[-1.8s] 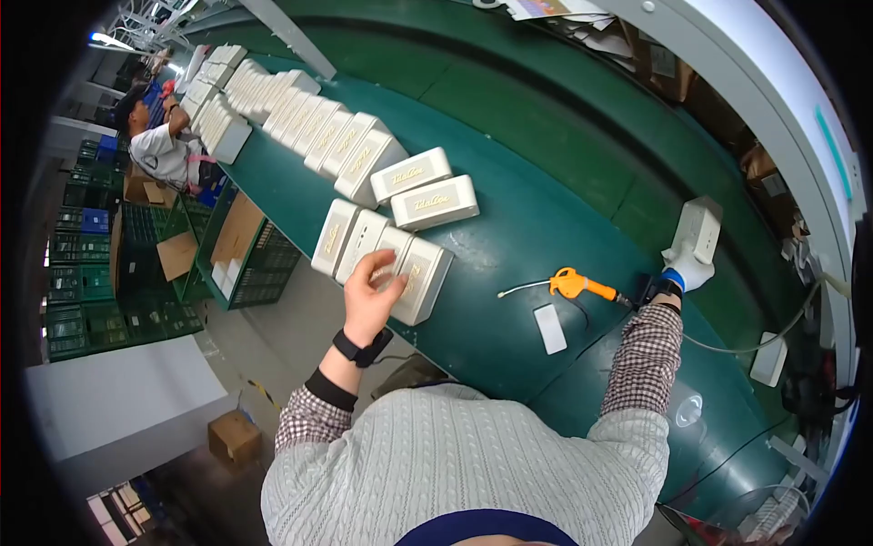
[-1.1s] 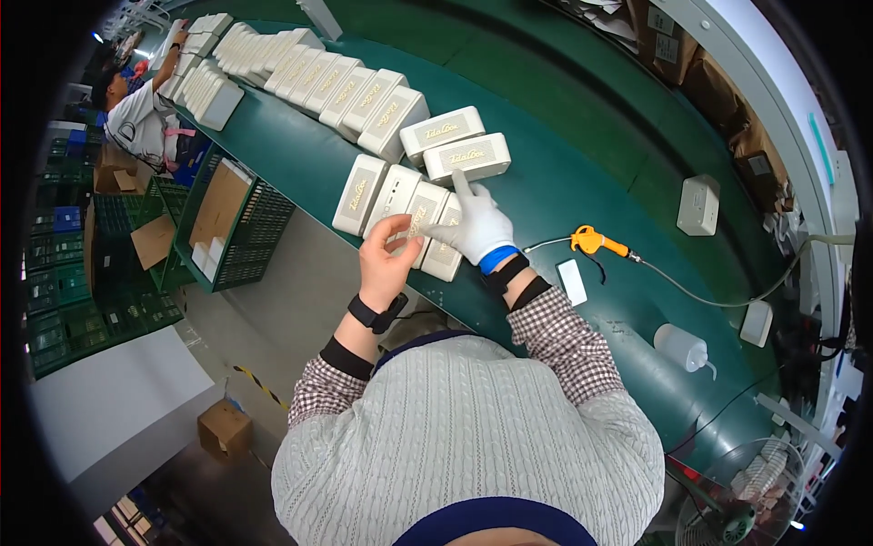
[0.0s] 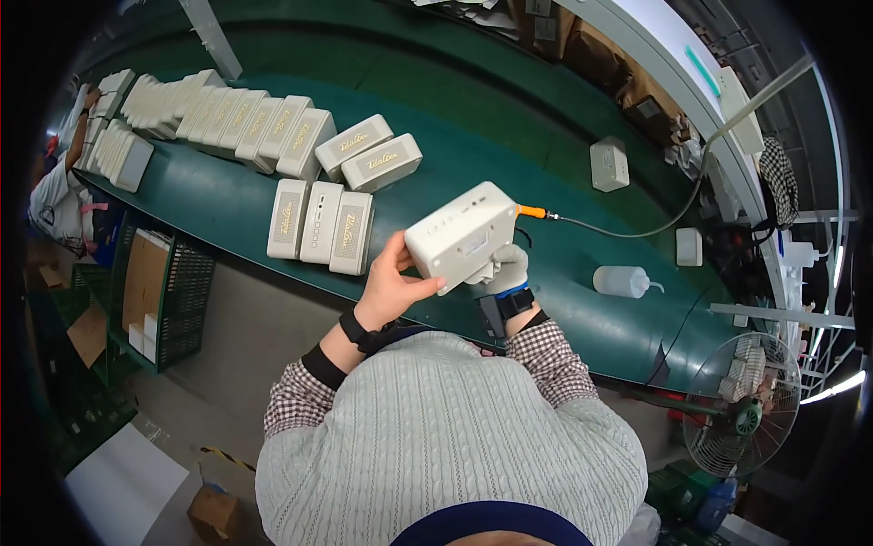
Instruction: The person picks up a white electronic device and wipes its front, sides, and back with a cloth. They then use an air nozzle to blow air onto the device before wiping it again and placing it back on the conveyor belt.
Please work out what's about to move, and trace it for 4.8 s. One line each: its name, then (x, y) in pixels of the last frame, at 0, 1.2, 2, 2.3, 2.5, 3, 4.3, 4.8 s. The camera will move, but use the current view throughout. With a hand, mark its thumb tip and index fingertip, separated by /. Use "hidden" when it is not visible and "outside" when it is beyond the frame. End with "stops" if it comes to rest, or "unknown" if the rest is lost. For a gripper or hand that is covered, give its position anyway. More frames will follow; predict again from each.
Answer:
cream speaker with gold logo: (461, 238) (442, 261) (434, 265) (432, 265) (432, 263) (446, 260) (451, 236) (438, 237)
white and teal wiping pad: hidden (496, 244) (456, 267) (464, 259) (467, 256) (494, 256) hidden hidden
left hand: (440, 281)/(426, 233) (431, 285)/(412, 255) (422, 290)/(408, 264) (421, 290)/(409, 264) (420, 288)/(406, 261) (431, 284)/(417, 252) (433, 248)/(421, 228) (439, 242)/(446, 228)
right hand: (503, 257)/(473, 225) (487, 265)/(498, 240) (454, 282)/(451, 257) (459, 279)/(455, 258) (457, 276)/(453, 255) (478, 275)/(483, 232) (461, 267)/(486, 227) (453, 263)/(480, 228)

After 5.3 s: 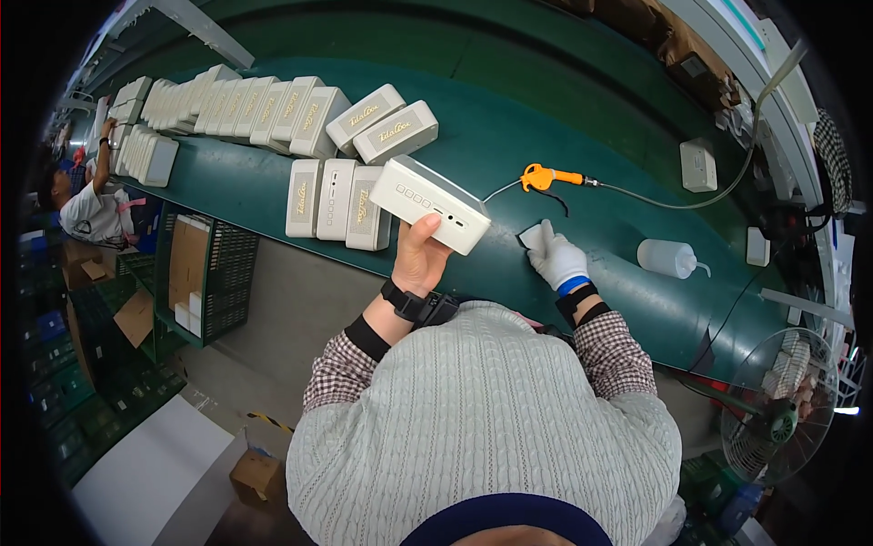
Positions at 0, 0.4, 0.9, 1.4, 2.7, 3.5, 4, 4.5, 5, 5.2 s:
cream speaker with gold logo: (442, 207) (431, 204) (412, 205) (416, 200) (418, 200) (414, 204) (412, 192) (412, 196) stops
white and teal wiping pad: (531, 238) (500, 244) (494, 252) (488, 254) (493, 262) (480, 267) (490, 259) (473, 263) (475, 270) (464, 261)
right hand: (531, 256)/(546, 224) (510, 257)/(509, 219) (508, 270)/(494, 243) (500, 268)/(493, 239) (502, 277)/(496, 246) (496, 275)/(483, 246) (501, 272)/(493, 243) (485, 276)/(476, 247) (489, 279)/(476, 249) (478, 272)/(463, 241)

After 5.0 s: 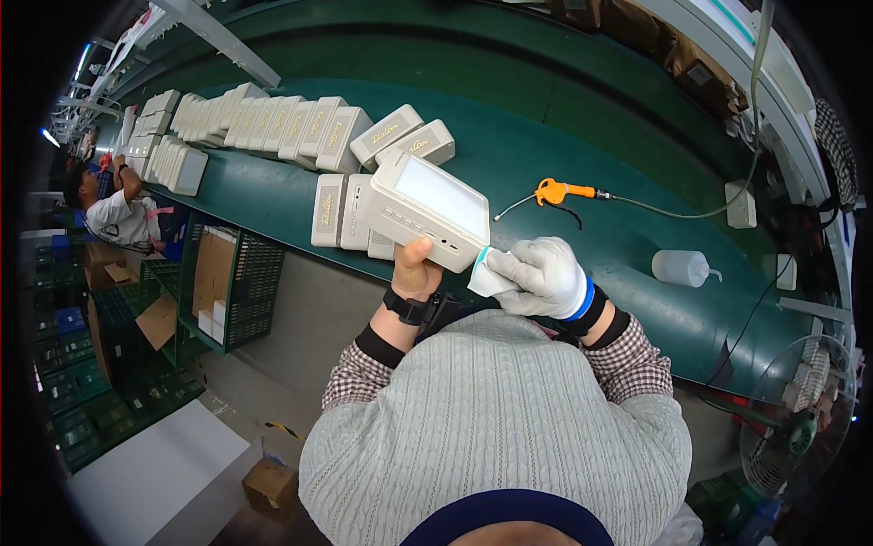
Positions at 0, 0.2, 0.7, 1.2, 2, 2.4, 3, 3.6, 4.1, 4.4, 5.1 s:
cream speaker with gold logo: (428, 210) (425, 210) (414, 196) (427, 205) (442, 199) (396, 212) (341, 236) (363, 207) (401, 222) (398, 214) (411, 218)
white and teal wiping pad: (486, 273) (475, 264) (500, 250) (500, 263) (496, 278) (472, 189) (433, 199) (320, 271) (393, 289) (466, 282) (428, 286)
left hand: (425, 241)/(429, 196) (432, 243)/(435, 198) (410, 233)/(417, 181) (427, 229)/(431, 189) (439, 253)/(442, 190) (387, 242)/(402, 194) (341, 265)/(347, 218) (360, 242)/(371, 198) (398, 253)/(402, 205) (399, 243)/(406, 195) (416, 247)/(415, 204)
right hand: (501, 283)/(486, 252) (489, 276)/(473, 244) (515, 268)/(505, 239) (511, 273)/(510, 237) (510, 272)/(500, 267) (541, 243)/(547, 239) (463, 206)/(458, 182) (424, 274)/(410, 243) (465, 278)/(454, 253) (502, 271)/(498, 243) (478, 273)/(465, 244)

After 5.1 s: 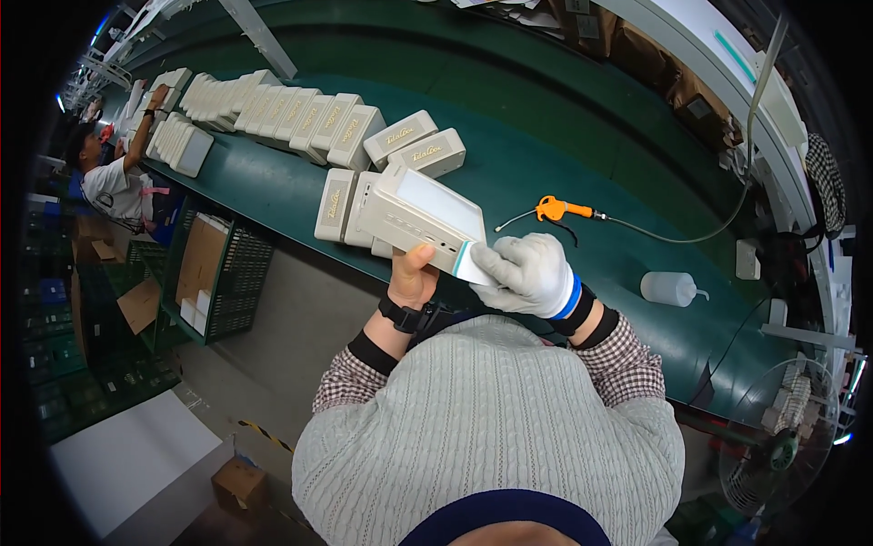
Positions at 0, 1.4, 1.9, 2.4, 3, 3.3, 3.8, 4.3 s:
cream speaker with gold logo: (423, 218) (426, 210) (428, 213) (411, 198) (417, 212) (410, 213) (409, 201) (414, 199)
white and teal wiping pad: (472, 263) (487, 263) (490, 261) (508, 263) (497, 267) (474, 265) (451, 262) (458, 259)
left hand: (426, 247)/(426, 206) (428, 246)/(432, 202) (432, 249)/(432, 206) (408, 233)/(418, 186) (415, 238)/(422, 197) (413, 245)/(418, 202) (416, 242)/(440, 202) (420, 235)/(434, 198)
right hand: (486, 276)/(479, 246) (489, 281)/(481, 247) (489, 281)/(481, 247) (508, 281)/(504, 247) (495, 283)/(493, 249) (477, 278)/(472, 247) (460, 279)/(451, 241) (470, 274)/(461, 241)

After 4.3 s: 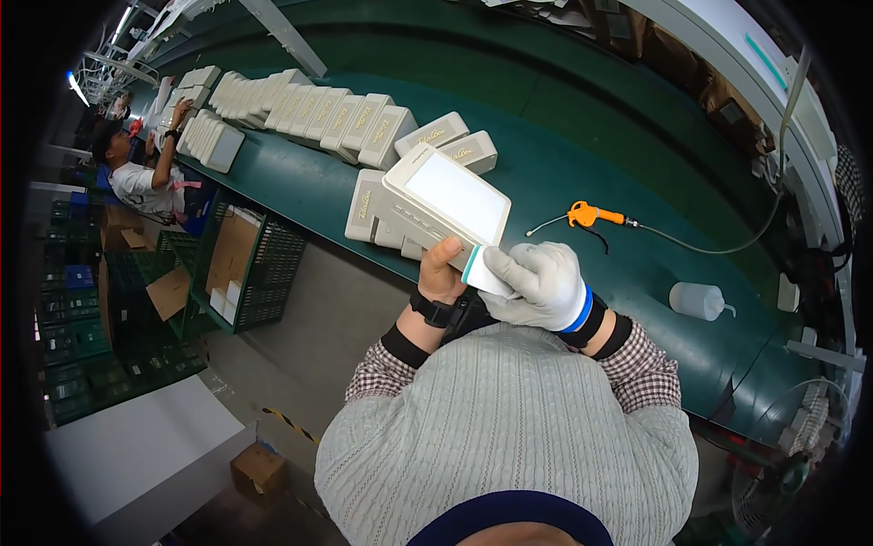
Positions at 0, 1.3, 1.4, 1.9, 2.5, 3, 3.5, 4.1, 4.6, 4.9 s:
cream speaker with gold logo: (442, 205) (448, 212) (454, 212) (453, 210) (442, 207) (423, 216) (405, 222) (375, 228) (405, 221) (410, 215)
white and teal wiping pad: (483, 270) (497, 274) (499, 275) (497, 267) (581, 264) (594, 263) stops
orange air blow gun: (588, 214) (588, 214) (588, 214) (588, 214) (588, 214) (587, 215) (576, 198) (542, 205) (551, 201) (588, 198)
left hand: (448, 241)/(463, 203) (456, 245)/(461, 207) (454, 246)/(464, 208) (451, 243)/(459, 205) (431, 221)/(448, 193) (406, 231)/(432, 208) (397, 245)/(412, 211) (365, 232)/(383, 214) (413, 263)/(358, 209) (414, 243)/(411, 204)
right hand: (496, 282)/(487, 251) (506, 287)/(502, 254) (508, 289)/(503, 255) (504, 282)/(501, 248) (585, 271)/(591, 250) (597, 241)/(607, 204) (590, 223)/(594, 193) (564, 228)/(565, 194) (573, 216)/(578, 186) (593, 220)/(603, 204)

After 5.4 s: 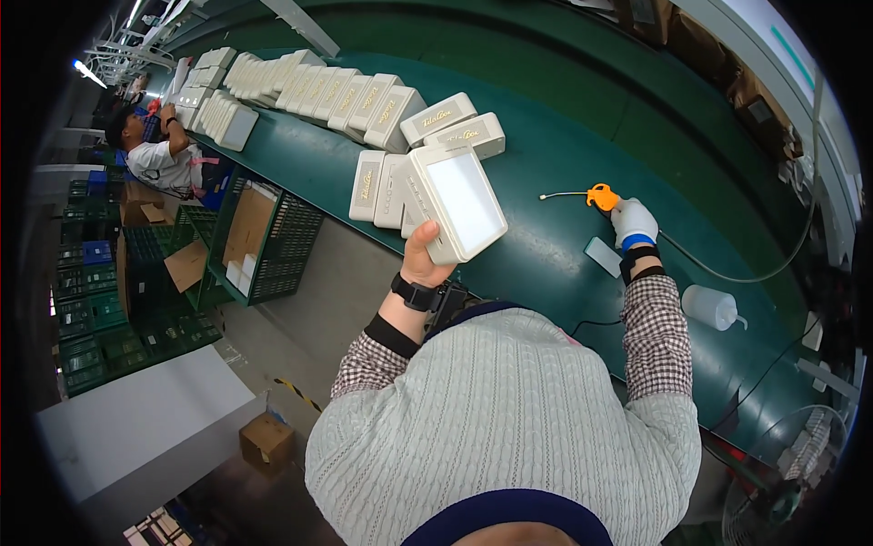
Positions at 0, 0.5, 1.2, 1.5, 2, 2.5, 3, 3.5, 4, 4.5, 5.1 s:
cream speaker with gold logo: (454, 202) (441, 198) (441, 199) (447, 199) (459, 194) (469, 197) (531, 273) (504, 294) stops
white and teal wiping pad: (603, 257) (596, 253) (492, 273) (479, 274) (506, 282) (550, 206) (580, 214) (561, 246) (561, 265) (546, 244) (563, 250)
left hand: (433, 225)/(452, 189) (426, 228)/(452, 185) (454, 246)/(457, 197) (462, 253)/(462, 204) (470, 260)/(471, 197) (518, 247)/(505, 198) (460, 250)/(498, 214) (497, 263)/(513, 244) unknown
right hand: (617, 208)/(621, 211) (593, 267)/(603, 240) (503, 287)/(495, 255) (498, 291)/(484, 259) (520, 293)/(511, 260) (558, 217)/(514, 197) (581, 244)/(556, 198) (554, 271)/(559, 240) (554, 294)/(580, 245) (545, 279)/(563, 230) (557, 276)/(578, 236)

